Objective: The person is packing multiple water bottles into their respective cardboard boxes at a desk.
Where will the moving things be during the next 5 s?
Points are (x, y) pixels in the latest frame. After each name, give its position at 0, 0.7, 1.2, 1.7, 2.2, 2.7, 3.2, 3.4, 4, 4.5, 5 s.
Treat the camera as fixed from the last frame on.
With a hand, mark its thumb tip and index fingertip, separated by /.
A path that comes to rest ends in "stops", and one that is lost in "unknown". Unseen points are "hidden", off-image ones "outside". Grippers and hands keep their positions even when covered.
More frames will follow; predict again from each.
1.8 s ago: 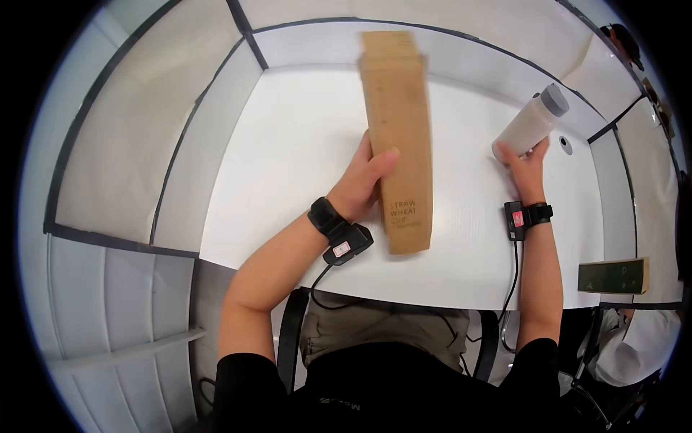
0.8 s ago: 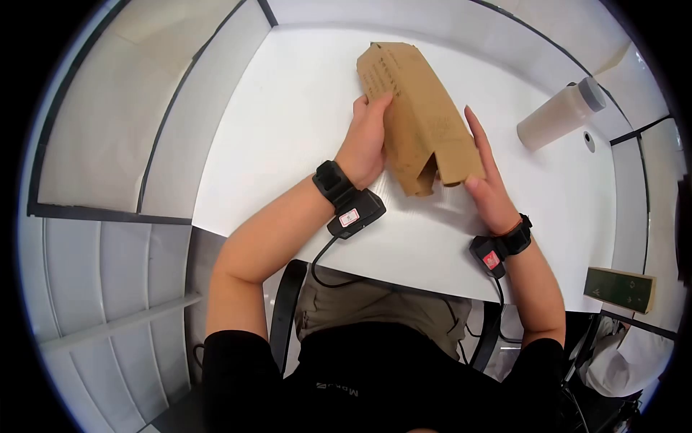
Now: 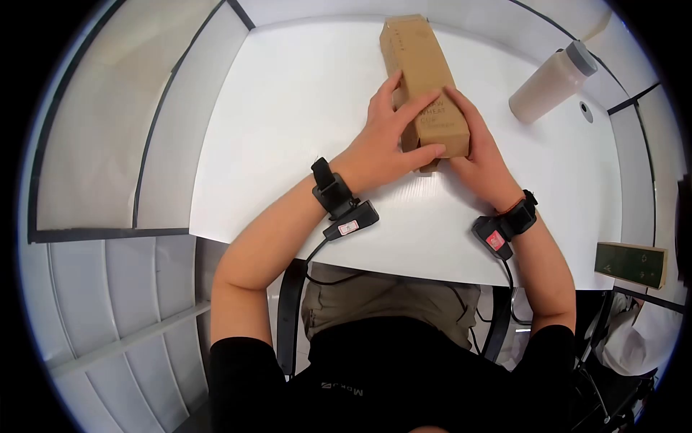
brown and green cardboard box: (424, 84) (433, 75) (437, 77) (438, 80) (436, 78) (431, 78) (423, 72) (437, 82) (438, 87) (443, 78) (437, 77)
left hand: (435, 152)/(438, 93) (416, 123)/(442, 94) (417, 142)/(439, 90) (408, 142)/(440, 94) (428, 149)/(444, 96) (433, 158)/(437, 89) (414, 120)/(428, 84) (431, 125)/(439, 90) (416, 145)/(446, 107) (423, 124)/(436, 86) (412, 137)/(423, 86)
right hand: (447, 145)/(447, 89) (458, 140)/(446, 89) (454, 140)/(450, 89) (472, 158)/(452, 94) (453, 132)/(456, 94) (456, 131)/(458, 94) (441, 147)/(440, 108) (432, 148)/(443, 92) (440, 148)/(445, 95) (435, 147)/(441, 89) (434, 148)/(443, 88)

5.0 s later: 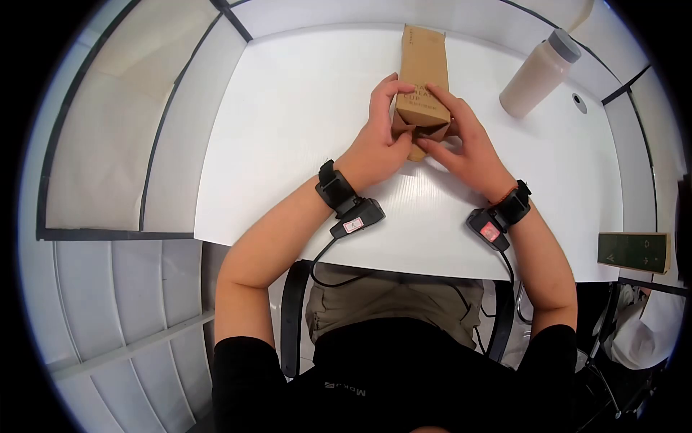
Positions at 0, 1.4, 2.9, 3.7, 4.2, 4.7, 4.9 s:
brown and green cardboard box: (423, 76) (428, 75) (436, 72) (441, 79) (387, 54) (356, 62) (367, 55)
left hand: (403, 136)/(410, 85) (411, 132)/(418, 91) (424, 135)/(413, 85) (437, 150)/(403, 72) (370, 100)/(343, 49) (335, 95)/(322, 47) (341, 95)/(325, 45)
right hand: (424, 145)/(428, 86) (430, 129)/(436, 87) (448, 129)/(452, 88) (412, 144)/(451, 92) (559, 78)/(585, 69) (552, 69)/(552, 30) (562, 84)/(561, 45)

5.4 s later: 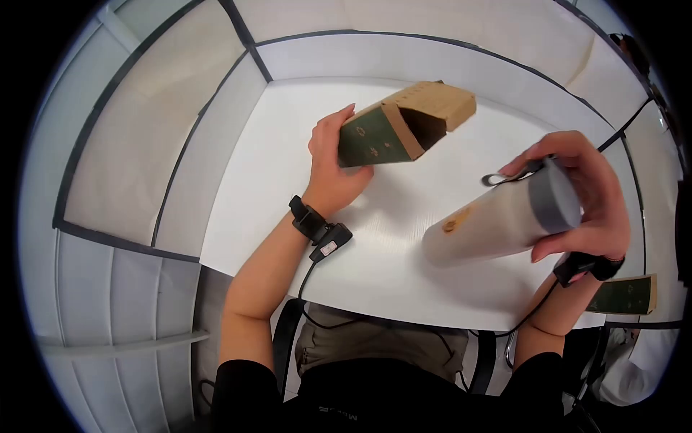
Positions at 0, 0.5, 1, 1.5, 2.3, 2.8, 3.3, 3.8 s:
brown and green cardboard box: (391, 130) (416, 164) (409, 174) (413, 164) (407, 160) (396, 166) (394, 164) (392, 141)
beige water bottle with gray cap: (503, 220) (515, 202) (560, 187) (549, 176) (455, 161) (441, 172) (433, 171) (413, 123)
left hand: (364, 163)/(354, 108) (373, 185)/(386, 132) (372, 191)/(390, 140) (392, 191)/(391, 138) (386, 186)/(375, 134) (388, 190)/(381, 136) (389, 192)/(383, 137) (396, 187)/(372, 134)
right hand: (533, 266)/(533, 151) (558, 264)/(550, 113) (645, 219)/(625, 95) (606, 257)/(641, 102) (443, 208)/(516, 80) (429, 227)/(456, 95) (420, 210)/(431, 124) (447, 158)/(449, 102)

